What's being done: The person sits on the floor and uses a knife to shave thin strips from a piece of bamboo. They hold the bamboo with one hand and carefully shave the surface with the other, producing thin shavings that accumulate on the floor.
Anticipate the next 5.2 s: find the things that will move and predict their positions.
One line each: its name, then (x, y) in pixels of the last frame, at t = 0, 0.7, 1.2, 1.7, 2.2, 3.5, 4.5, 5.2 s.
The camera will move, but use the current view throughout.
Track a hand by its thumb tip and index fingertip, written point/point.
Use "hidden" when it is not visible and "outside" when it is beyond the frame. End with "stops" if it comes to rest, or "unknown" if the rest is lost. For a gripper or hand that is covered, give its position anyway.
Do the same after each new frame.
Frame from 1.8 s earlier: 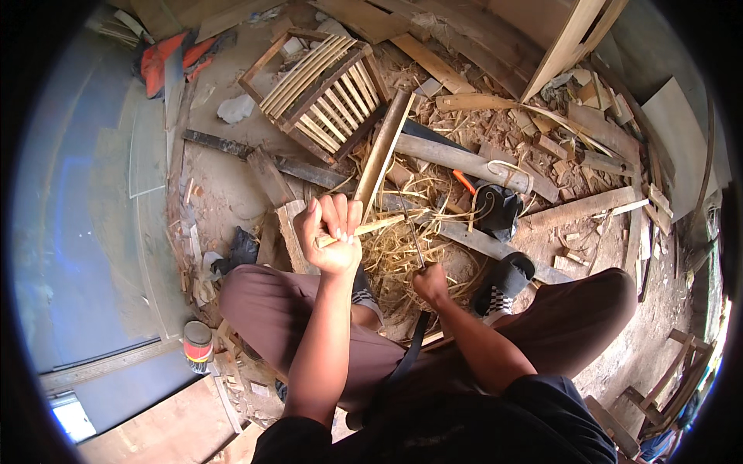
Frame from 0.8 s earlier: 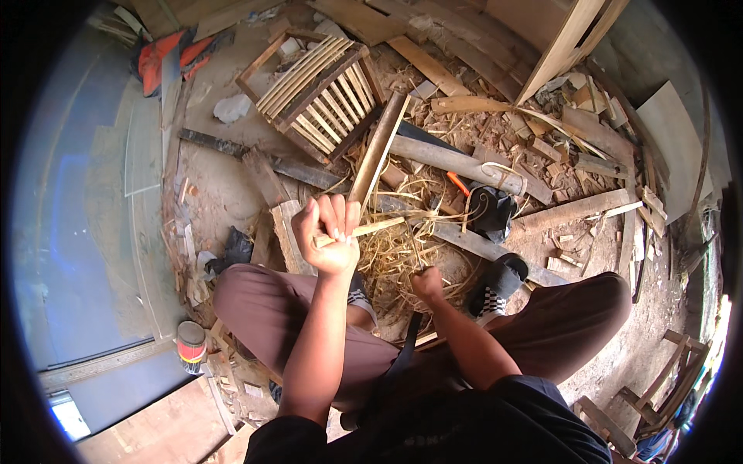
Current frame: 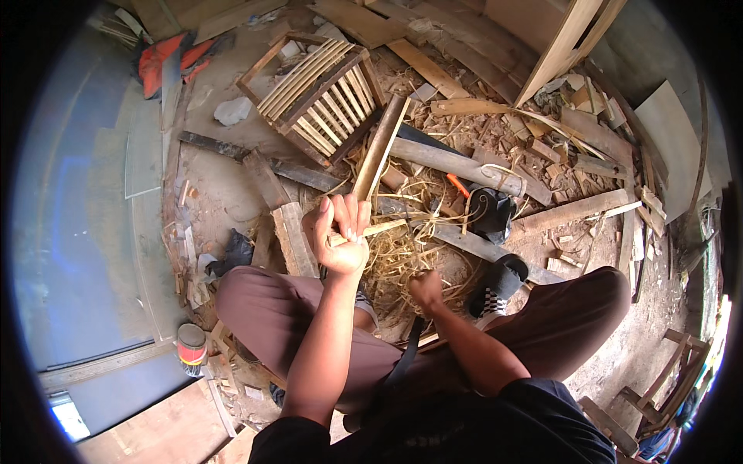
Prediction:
thin bamboo strip: (375, 229) (376, 229) (365, 228) (359, 224) (386, 221) (384, 210) (401, 205) (401, 201)
long-bladed knife: (417, 249) (395, 211) (395, 224) (406, 241) (401, 229) (341, 209) (395, 222) (406, 241)
left hand: (317, 202)/(339, 235) (319, 201)/(340, 235) (308, 202)/(326, 233) (272, 199)/(304, 227) (319, 202)/(338, 237) (303, 234)/(321, 263) (336, 238)/(353, 265) (338, 227)/(343, 254)
right hand: (409, 278)/(412, 276) (398, 270)/(398, 264) (397, 275)/(397, 277) (411, 274)/(411, 274) (401, 247)/(402, 264) (376, 267)/(380, 278) (406, 260)/(407, 273) (408, 261)/(401, 285)

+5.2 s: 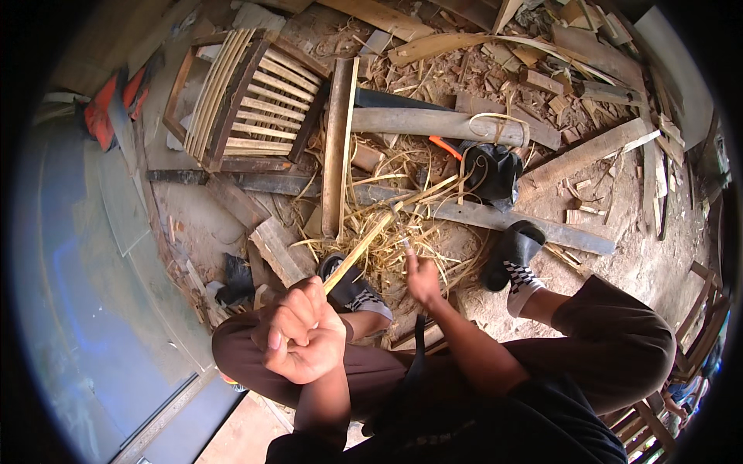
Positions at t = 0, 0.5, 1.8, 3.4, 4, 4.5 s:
thin bamboo strip: (356, 253) (346, 252) (332, 293) (334, 284) (332, 271) (327, 272)
long-bladed knife: (401, 226) (401, 217) (367, 241) (398, 229) (409, 227) (418, 228)
left hand: (280, 335)/(303, 343) (243, 306)/(284, 322) (243, 299)/(286, 328) (233, 303)/(292, 325) (226, 290)/(291, 307) (212, 272)/(267, 300)
right hand: (407, 250)/(406, 275) (412, 251)/(411, 264) (382, 274)/(389, 285) (404, 254)/(408, 276) (416, 250)/(418, 261) (427, 251)/(429, 268)

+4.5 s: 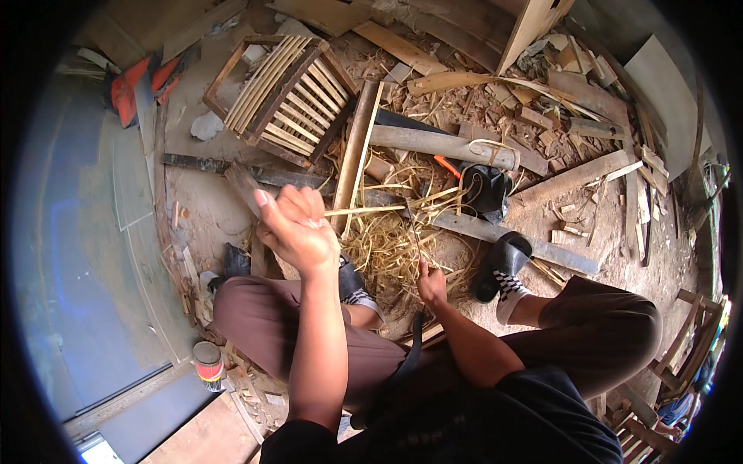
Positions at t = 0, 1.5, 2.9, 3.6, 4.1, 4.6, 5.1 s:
thin bamboo strip: (354, 211) (290, 231) (330, 233) (333, 221) (332, 211) stops
long-bladed knife: (416, 235) (433, 216) (333, 198) (401, 216) (395, 223) (372, 223) (354, 216)
left hand: (256, 191)/(294, 232) (199, 231)/(237, 257) (260, 242)/(292, 271) (248, 237)/(284, 266) (239, 231)/(276, 262) (216, 221)/(251, 251) (209, 222)/(241, 250)
right hand: (423, 256)/(422, 276) (438, 248)/(431, 274) (365, 253)/(370, 270) (410, 243)/(410, 275) (400, 237)/(398, 266) (380, 238)/(381, 257) (376, 249)/(382, 255)

